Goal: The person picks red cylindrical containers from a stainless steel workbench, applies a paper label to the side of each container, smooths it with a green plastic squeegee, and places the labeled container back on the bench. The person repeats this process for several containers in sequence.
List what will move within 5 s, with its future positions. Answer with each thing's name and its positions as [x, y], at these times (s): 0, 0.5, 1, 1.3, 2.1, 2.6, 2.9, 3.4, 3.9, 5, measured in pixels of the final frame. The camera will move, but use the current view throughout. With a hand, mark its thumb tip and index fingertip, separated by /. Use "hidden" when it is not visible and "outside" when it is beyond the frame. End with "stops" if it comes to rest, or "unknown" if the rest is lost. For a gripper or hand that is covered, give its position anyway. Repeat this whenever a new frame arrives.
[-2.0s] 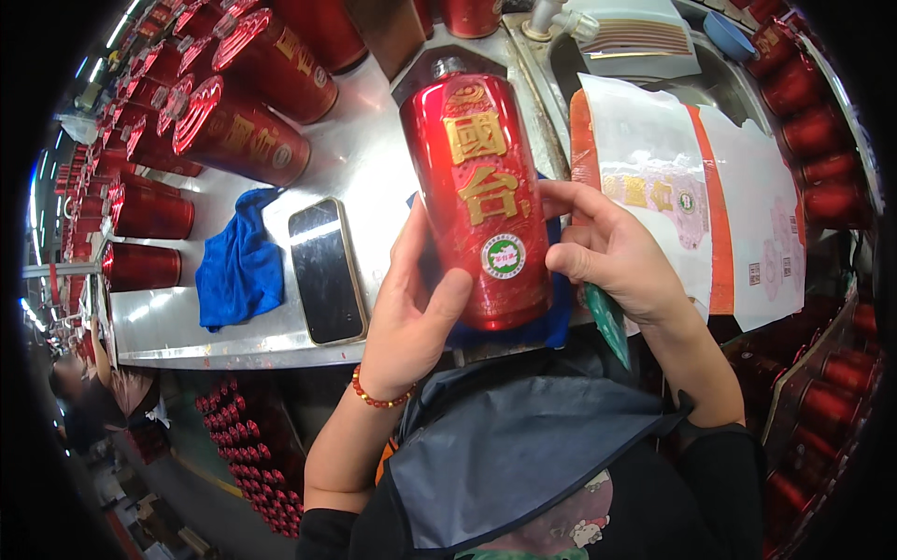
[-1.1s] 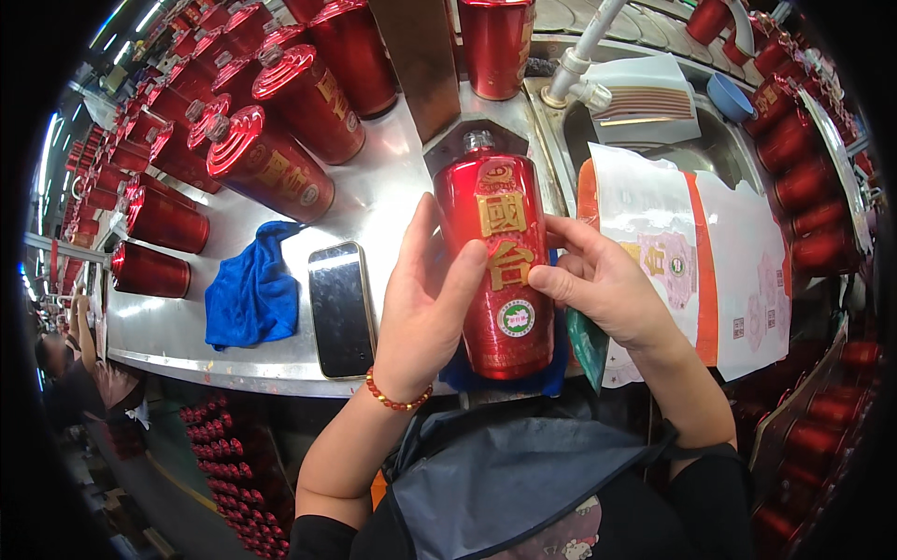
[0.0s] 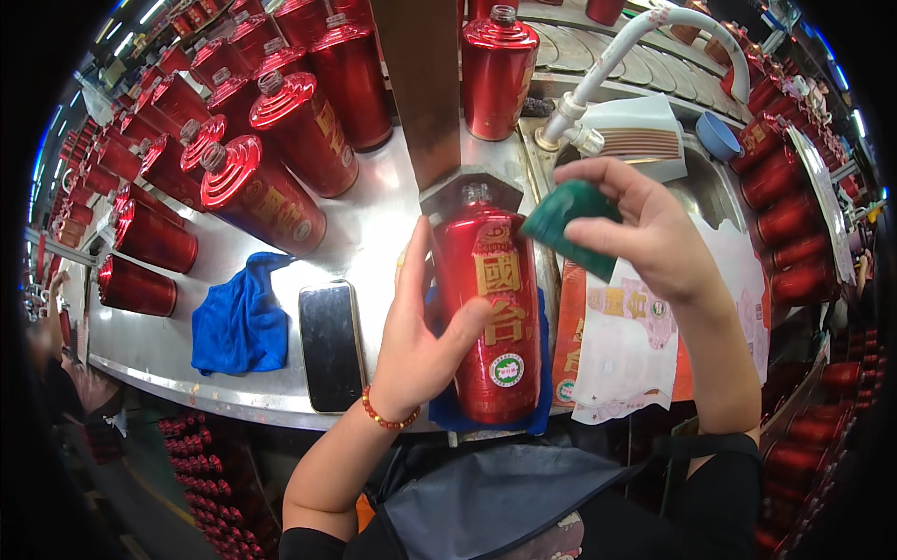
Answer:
green plastic squeegee: [572, 224] [551, 177] [526, 220] [560, 221] [554, 299] [505, 455] [487, 460] [481, 453] [579, 200] [544, 268]
left hand: [486, 300]/[426, 227] [505, 398]/[427, 261] [507, 449]/[434, 285] [505, 409]/[426, 274] [511, 409]/[450, 280] [508, 393]/[455, 276] [505, 385]/[449, 282] [507, 385]/[452, 283] [501, 397]/[455, 280] [497, 407]/[459, 283]
right hand: [571, 222]/[554, 181] [538, 204]/[526, 176] [530, 237]/[515, 203] [551, 251]/[550, 222] [575, 309]/[568, 289] [557, 443]/[524, 436] [534, 442]/[494, 440] [520, 443]/[479, 423] [553, 246]/[546, 215] [548, 289]/[528, 264]

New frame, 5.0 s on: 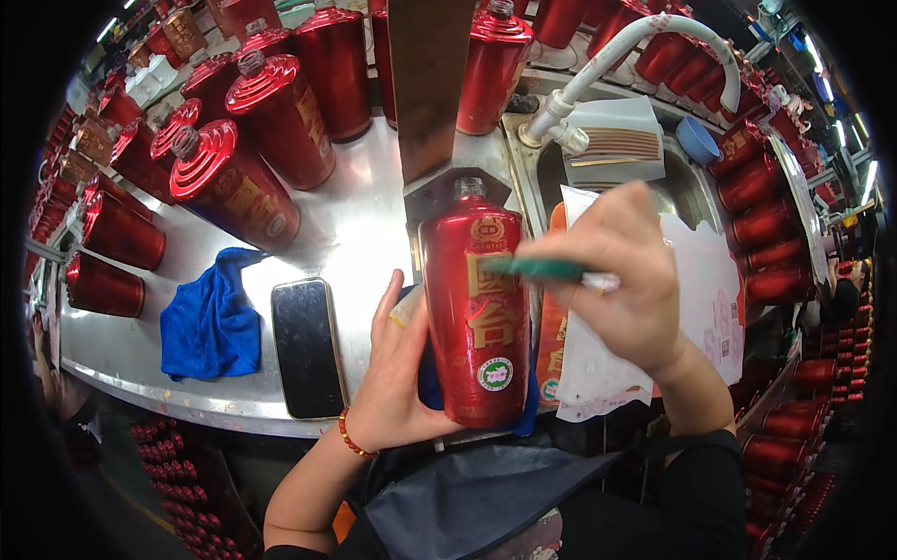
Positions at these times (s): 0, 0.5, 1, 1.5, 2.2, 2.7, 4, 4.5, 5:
green plastic squeegee: [535, 267] [494, 403] [581, 269] [494, 479] [483, 484] [627, 394] [527, 367] [543, 261] [570, 204]
crumpled blue cloth: [212, 322] [212, 322] [212, 322] [212, 322] [212, 336] [493, 353] [251, 379] [194, 337] [194, 337]
right hand: [538, 289]/[521, 264] [524, 409]/[498, 401] [561, 283]/[556, 269] [517, 434]/[510, 430] [518, 463]/[506, 455] [611, 409]/[635, 391] [523, 378]/[521, 348] [539, 302]/[530, 278] [558, 239]/[541, 216]

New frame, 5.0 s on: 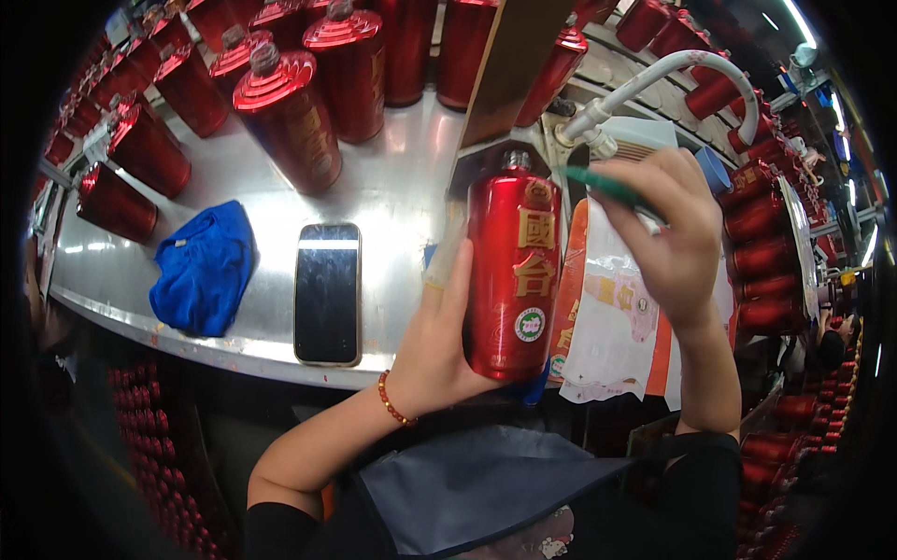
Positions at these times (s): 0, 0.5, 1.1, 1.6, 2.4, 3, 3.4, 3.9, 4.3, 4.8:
red bottle with gold lettering: [513, 272] [518, 272] [503, 266] [493, 268] [494, 267] [499, 272] [502, 269] stops
green plastic squeegee: [611, 188] [511, 449] [708, 326] [719, 357] [723, 349] [688, 233] [714, 228] [718, 320] [705, 418] [590, 311]
translucent decal label with square gold seal: [713, 341] [713, 341] [713, 341] [713, 341] [717, 329] [662, 213] [696, 203] [652, 272] [591, 360] [504, 287]
left hand: [519, 366]/[465, 239] [521, 363]/[465, 233] [492, 367]/[480, 256] [481, 378]/[420, 250] [479, 382]/[424, 258] [483, 382]/[437, 268] [498, 373]/[463, 257] [510, 364]/[467, 244] [513, 359]/[469, 246] [511, 345]/[449, 234]
right hand: [595, 217]/[587, 192] [548, 419]/[527, 410] [726, 292]/[705, 302] [712, 333]/[715, 339] [732, 312]/[736, 313] [675, 215]/[678, 218] [705, 196]/[703, 193] [688, 269]/[685, 251] [654, 382]/[643, 364] [539, 264]/[543, 246]

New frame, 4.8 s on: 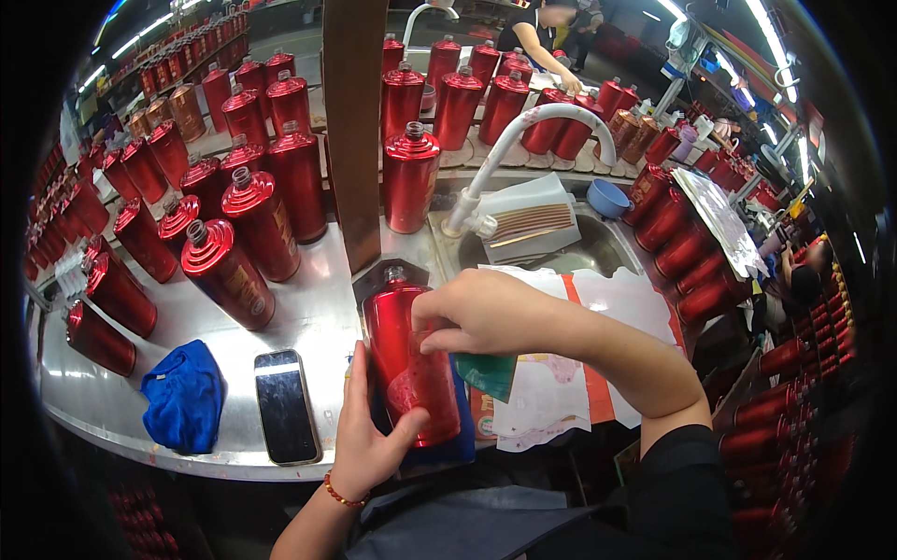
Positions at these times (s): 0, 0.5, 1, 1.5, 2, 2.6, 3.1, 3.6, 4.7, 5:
green plastic squeegee: [486, 374] [503, 382] [488, 431] [480, 431] [490, 432] [492, 424] [492, 426] [493, 433] [474, 301] [469, 362]
translucent decal label with square gold seal: [413, 375] [430, 359] [420, 363] [416, 360] [417, 357] [415, 360] [412, 362] stops
left hand: [432, 419]/[362, 344] [420, 393]/[371, 342] [409, 347]/[365, 306] [415, 322]/[382, 287] [401, 385]/[370, 336] [386, 378]/[372, 333] [392, 384]/[375, 334] [401, 380]/[380, 332] [427, 418]/[362, 343] [436, 462]/[360, 346]
right hand: [428, 350]/[431, 334] [460, 339]/[456, 313] [441, 398]/[435, 340] [435, 391]/[433, 337] [444, 396]/[436, 345] [447, 389]/[433, 347] [447, 390]/[431, 348] [443, 406]/[432, 349] [459, 335]/[453, 309] [479, 362]/[475, 341]

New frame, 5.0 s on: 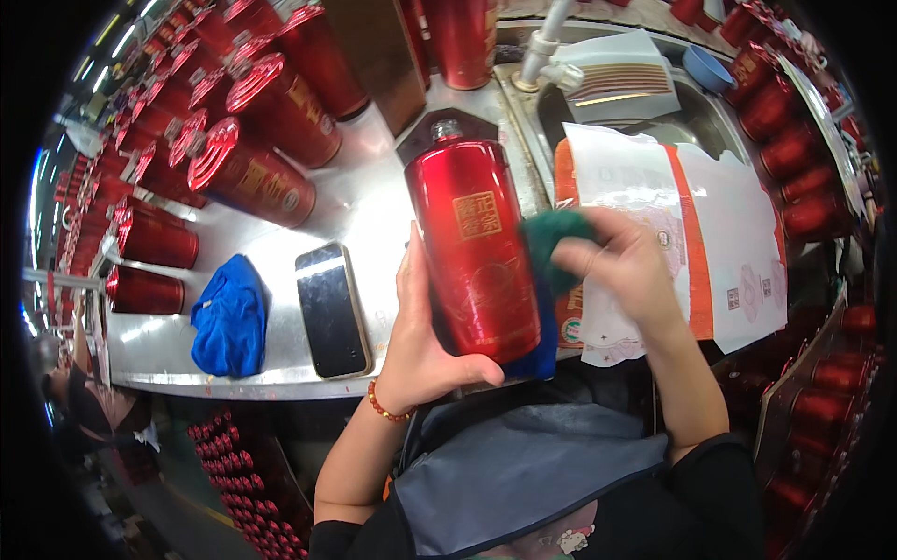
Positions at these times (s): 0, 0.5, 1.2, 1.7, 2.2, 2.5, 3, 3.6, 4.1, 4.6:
red bottle with gold lettering: [474, 246] [488, 246] [489, 234] [492, 241] stops
green plastic squeegee: [555, 246] [516, 399] [500, 364] [534, 380] [549, 338] [589, 209] [476, 343] [583, 143] [532, 129] [513, 153]
translucent decal label with square gold seal: [485, 252] [515, 247] [521, 245] [510, 241] [495, 239] [494, 240] [518, 231] [485, 255] [502, 253] [506, 252]
left hand: [505, 380]/[416, 228] [522, 345]/[426, 220] [519, 322]/[441, 226] [518, 340]/[433, 227] [505, 351]/[429, 231] [506, 350]/[428, 232] [516, 341]/[434, 235] [504, 353]/[437, 240] [509, 346]/[433, 241] [517, 356]/[428, 240]
right hand: [569, 248]/[563, 219] [562, 389]/[528, 377] [549, 384]/[491, 366] [573, 367]/[537, 362] [575, 355]/[547, 341] [589, 234]/[579, 206] [524, 279]/[503, 263] [568, 197]/[552, 170] [527, 180]/[507, 159] [535, 169]/[507, 145]

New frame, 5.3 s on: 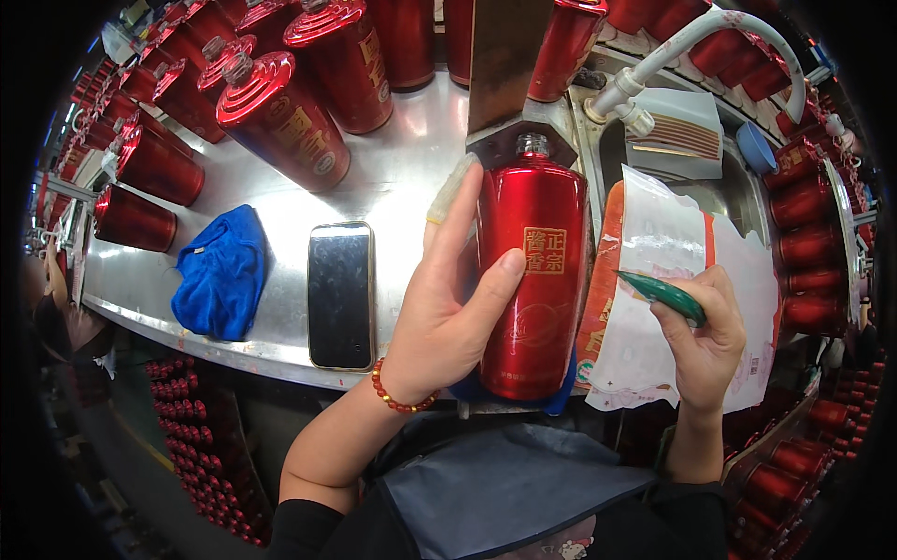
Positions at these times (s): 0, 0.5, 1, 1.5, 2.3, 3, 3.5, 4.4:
red bottle with gold lettering: [530, 277] [529, 276] [533, 274] [527, 273] [507, 268] [493, 267] [481, 279] [508, 273]
green plastic squeegee: [663, 295] [645, 304] [615, 251] [617, 191] [565, 333] [714, 198] [713, 181] [717, 198]
translucent decal label with square gold seal: [541, 287] [540, 287] [545, 289] [538, 290] [500, 271] hidden hidden hidden
thin gold decal strip: hidden hidden hidden hidden hidden hidden [673, 150] [691, 154]
left hand: [522, 260]/[477, 167] [519, 254]/[473, 167] [536, 254]/[479, 162] [481, 240]/[473, 170] [521, 400]/[502, 278] [507, 382]/[468, 286] [497, 390]/[447, 291] [529, 422]/[477, 303]
right hand: [647, 310]/[661, 284] [629, 319]/[644, 286] [616, 245]/[612, 226] [610, 232]/[598, 193] [582, 326]/[590, 299] [710, 169]/[710, 185] [705, 158]/[713, 169] [718, 156]/[717, 157]

